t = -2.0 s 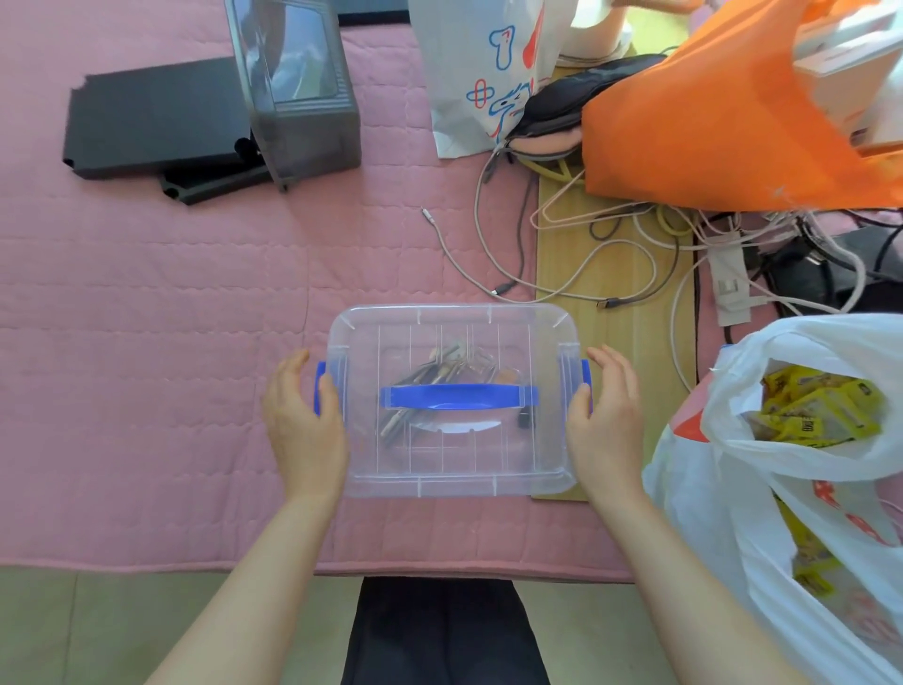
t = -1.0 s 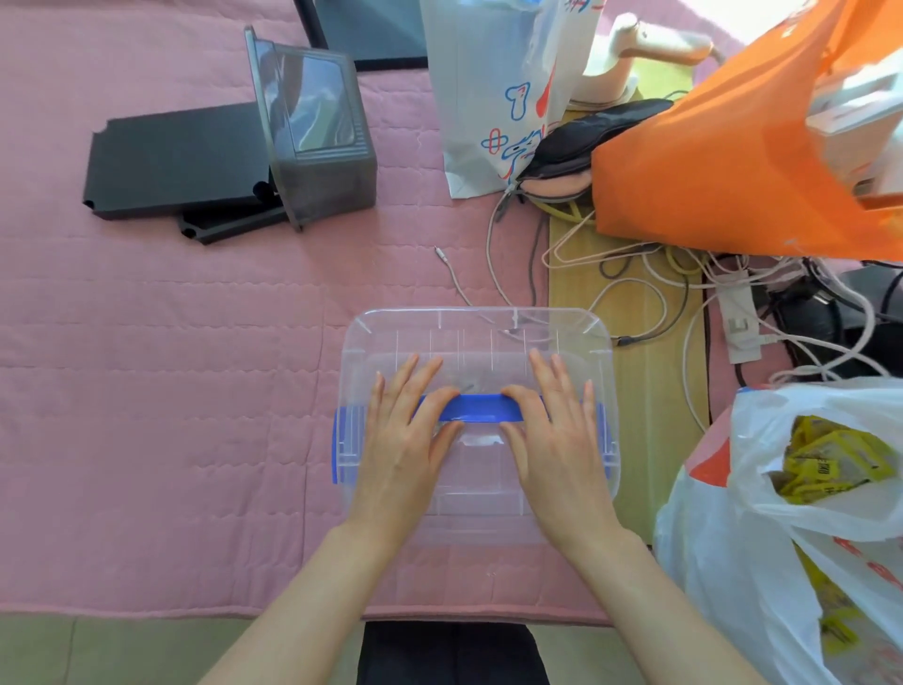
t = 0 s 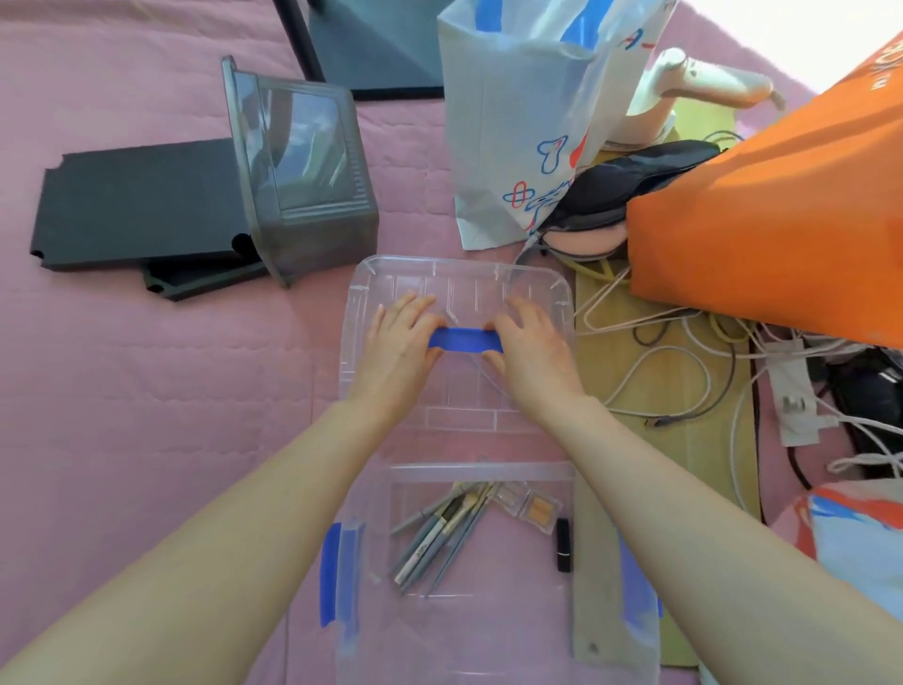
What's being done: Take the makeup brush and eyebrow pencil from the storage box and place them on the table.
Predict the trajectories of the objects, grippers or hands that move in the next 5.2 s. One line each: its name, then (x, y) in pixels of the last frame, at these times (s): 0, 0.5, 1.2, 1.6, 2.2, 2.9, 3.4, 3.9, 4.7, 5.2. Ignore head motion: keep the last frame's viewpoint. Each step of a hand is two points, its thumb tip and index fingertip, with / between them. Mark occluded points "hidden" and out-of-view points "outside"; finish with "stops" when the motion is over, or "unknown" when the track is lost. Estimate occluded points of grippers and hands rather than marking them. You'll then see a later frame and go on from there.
gray eyebrow pencil: (427, 510) (427, 510) (427, 510) (427, 510) (427, 510) (427, 510) (449, 500) (449, 490) stops
black lipstick tube: (563, 545) (563, 545) (563, 545) hidden hidden hidden hidden (561, 537) (518, 527) (466, 520)
left hand: (430, 353)/(438, 333) (421, 368)/(438, 338) (433, 420)/(443, 389) (455, 564)/(463, 535) (490, 533)/(499, 504) (494, 526)/(508, 505) (429, 552)/(434, 545) (427, 529)/(434, 521) (427, 522)/(427, 518) (420, 505)/(424, 477)
right hand: (487, 352)/(492, 328) (494, 365)/(488, 339) (511, 444)/(517, 399) (526, 581)/(531, 531) (544, 552)/(546, 499) (535, 533)/(541, 482) (523, 584)/(531, 561) (543, 579)/(579, 531) (528, 548)/(534, 532) (453, 539)/(460, 521)

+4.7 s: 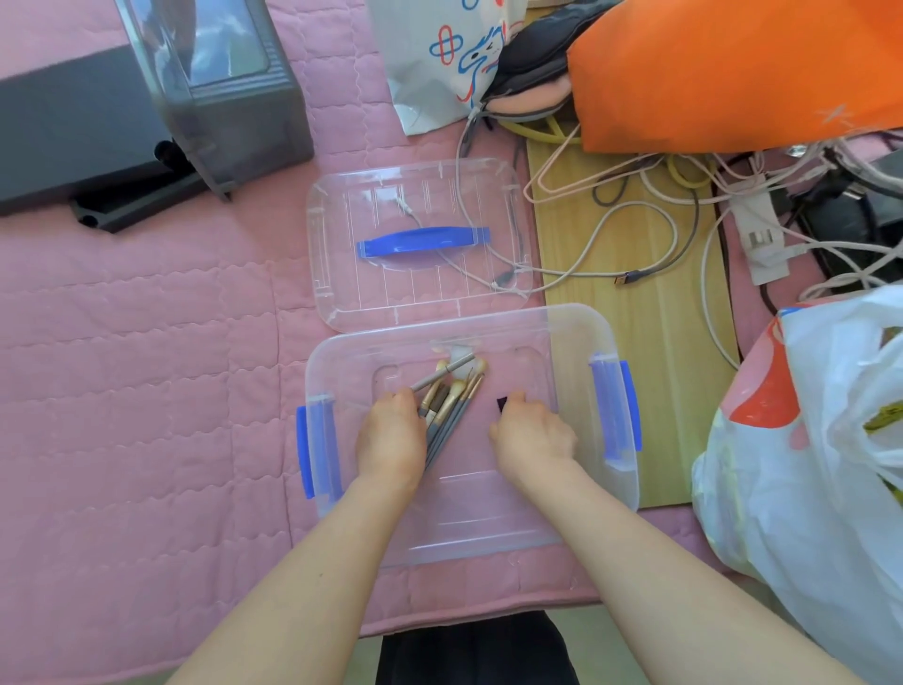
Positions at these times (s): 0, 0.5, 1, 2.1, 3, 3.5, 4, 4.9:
gray eyebrow pencil: (427, 380) (427, 379) (430, 386) (435, 424) hidden hidden hidden hidden
black lipstick tube: (504, 408) (449, 404) (447, 392) (528, 393) hidden hidden hidden hidden
left hand: (410, 410)/(410, 409) (398, 392)/(400, 367) (407, 389)/(411, 386) (435, 442)/(448, 459) outside unknown
right hand: (513, 417)/(518, 406) (435, 415)/(441, 400) (444, 396)/(453, 402) (505, 397)/(498, 410) outside unknown

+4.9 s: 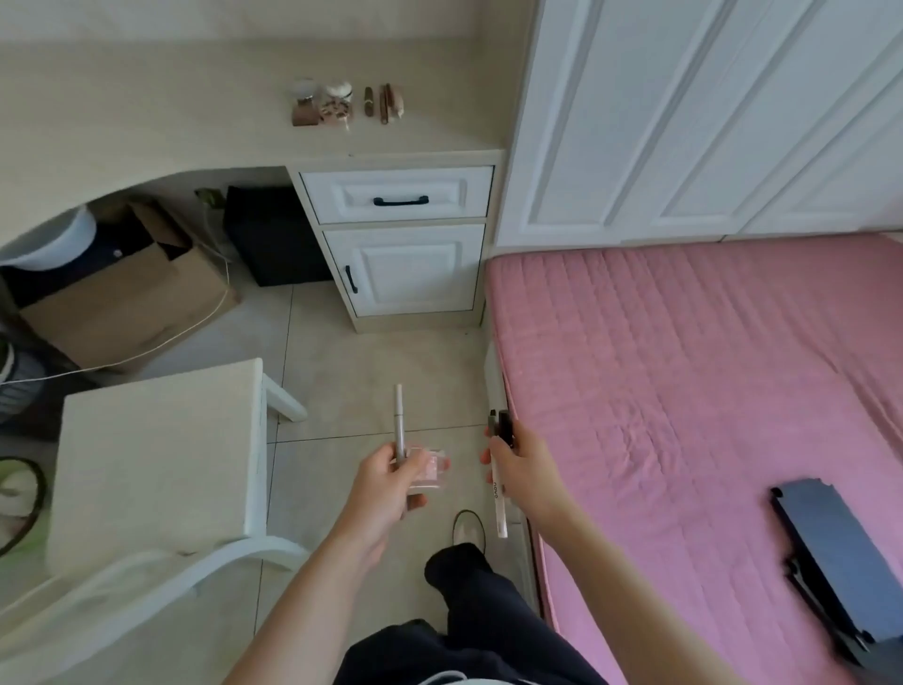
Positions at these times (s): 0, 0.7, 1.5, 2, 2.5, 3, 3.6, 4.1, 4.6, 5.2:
gray eyebrow pencil: (399, 435) (378, 263) (362, 137) (402, 86) (418, 94) (421, 90) (410, 89) hidden hidden hidden
white makeup pencil with dark cap: (497, 476) (448, 285) (406, 156) (433, 103) (445, 103) (445, 114) (432, 102) (412, 105) stops
black lipstick tube: (505, 429) (451, 250) (414, 129) (438, 78) (449, 81) (447, 91) (436, 78) (416, 83) (417, 85) (422, 90)
pink eyeshadow in clear square case: (425, 469) (396, 293) (373, 163) (414, 110) (429, 113) stops
left hand: (426, 452)/(431, 455) (391, 275)/(398, 276) (368, 146)/(374, 148) (410, 97)/(412, 98) (424, 103)/(427, 104) (425, 100)/(428, 95) (406, 92)/(406, 98) (403, 110)/(394, 92) (400, 119)/(391, 88) (400, 114)/(401, 97)
right hand: (496, 443)/(484, 439) (445, 262)/(435, 257) (409, 137)/(405, 138) (434, 86)/(429, 88) (445, 87)/(442, 94) (444, 97)/(443, 104) (435, 88)/(433, 92) (418, 93)/(417, 98) (414, 98)/(422, 93) (434, 90)/(429, 87)

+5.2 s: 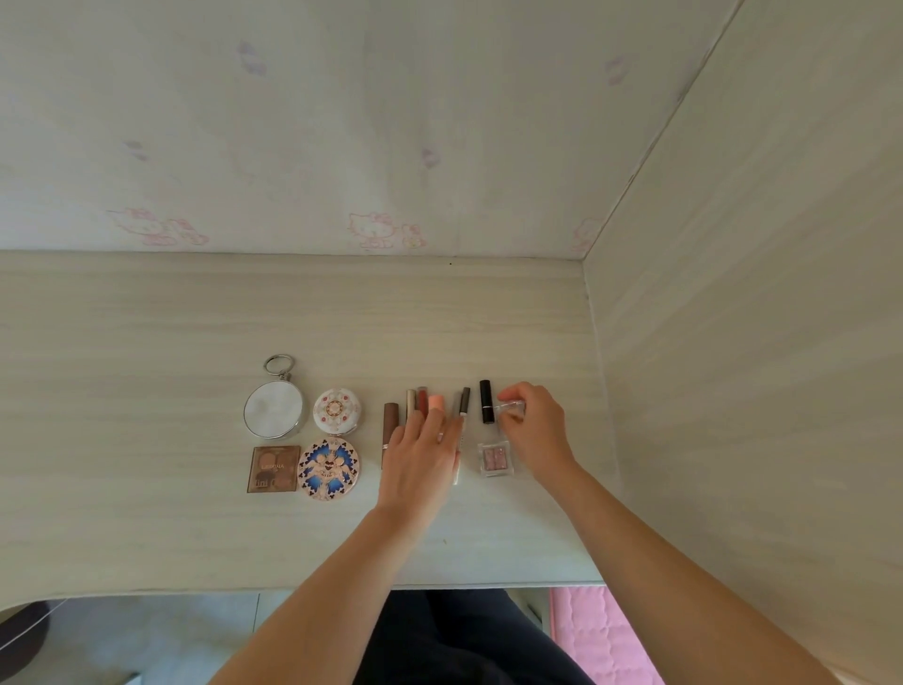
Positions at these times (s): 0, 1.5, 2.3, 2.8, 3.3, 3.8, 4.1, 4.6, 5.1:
left hand: (445, 453)/(451, 421) (399, 525)/(422, 483) outside outside outside unknown
right hand: (510, 412)/(501, 400) (470, 567)/(504, 534) outside outside unknown

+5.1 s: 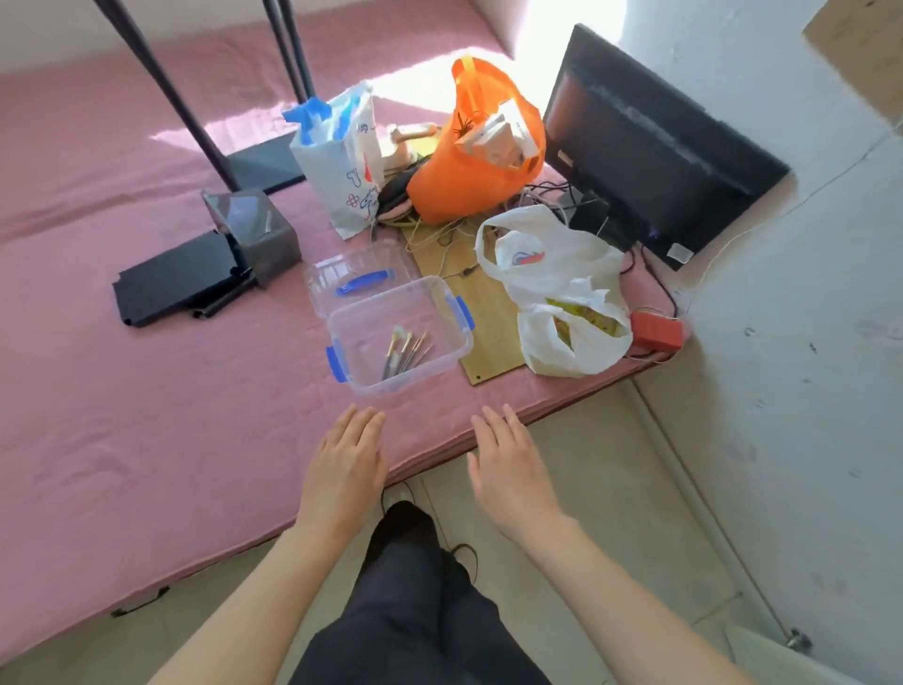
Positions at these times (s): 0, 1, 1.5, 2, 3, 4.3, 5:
pair of thick gray-handled makeup brushes: (397, 353) (397, 353) (397, 353) (391, 340) (387, 340) (376, 336) (355, 316)
bunch of thin gray-handled makeup brushes: (415, 354) (415, 354) (415, 354) (411, 350) (412, 340) (406, 334) (393, 306)
left hand: (374, 458)/(374, 421) (376, 340)/(381, 341) (383, 354)/(379, 350) (390, 352)/(383, 353) (395, 353)/(390, 352) (380, 352)/(386, 349) (366, 339)/(372, 325)
right hand: (470, 453)/(478, 415) (418, 335)/(423, 339) (426, 353)/(427, 360) (420, 346)/(427, 355) (422, 339)/(428, 346) (407, 335)/(403, 336) (390, 310)/(379, 316)

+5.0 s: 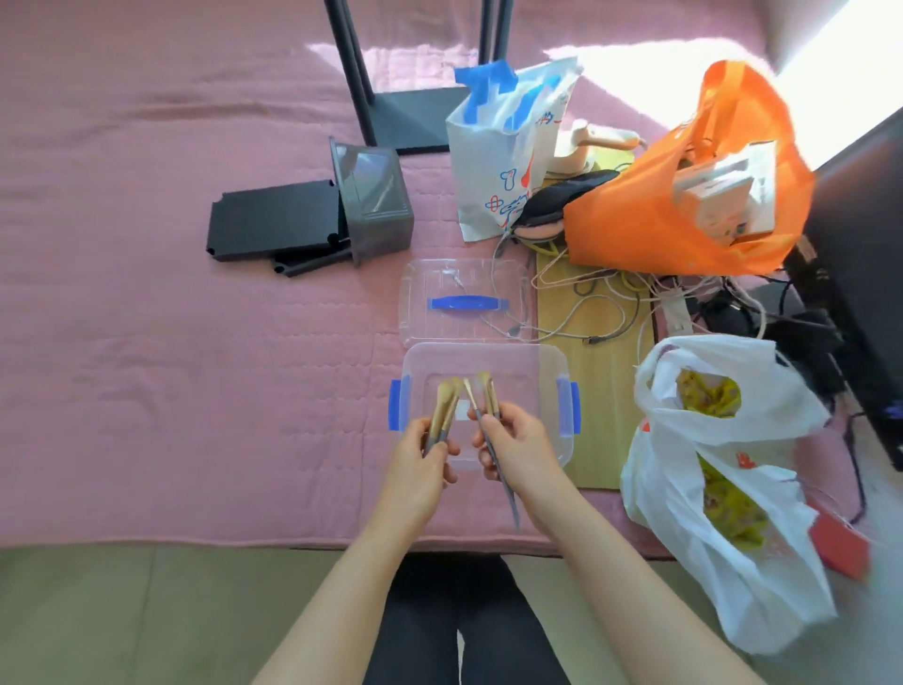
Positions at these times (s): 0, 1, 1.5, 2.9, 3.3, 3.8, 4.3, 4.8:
pair of thick gray-handled makeup brushes: (436, 434) outside outside outside outside outside outside outside
bunch of thin gray-handled makeup brushes: (494, 441) outside outside outside outside outside outside outside
left hand: (439, 447)/(454, 431) outside outside outside outside outside outside outside
right hand: (486, 419)/(468, 419) outside outside outside outside outside outside outside

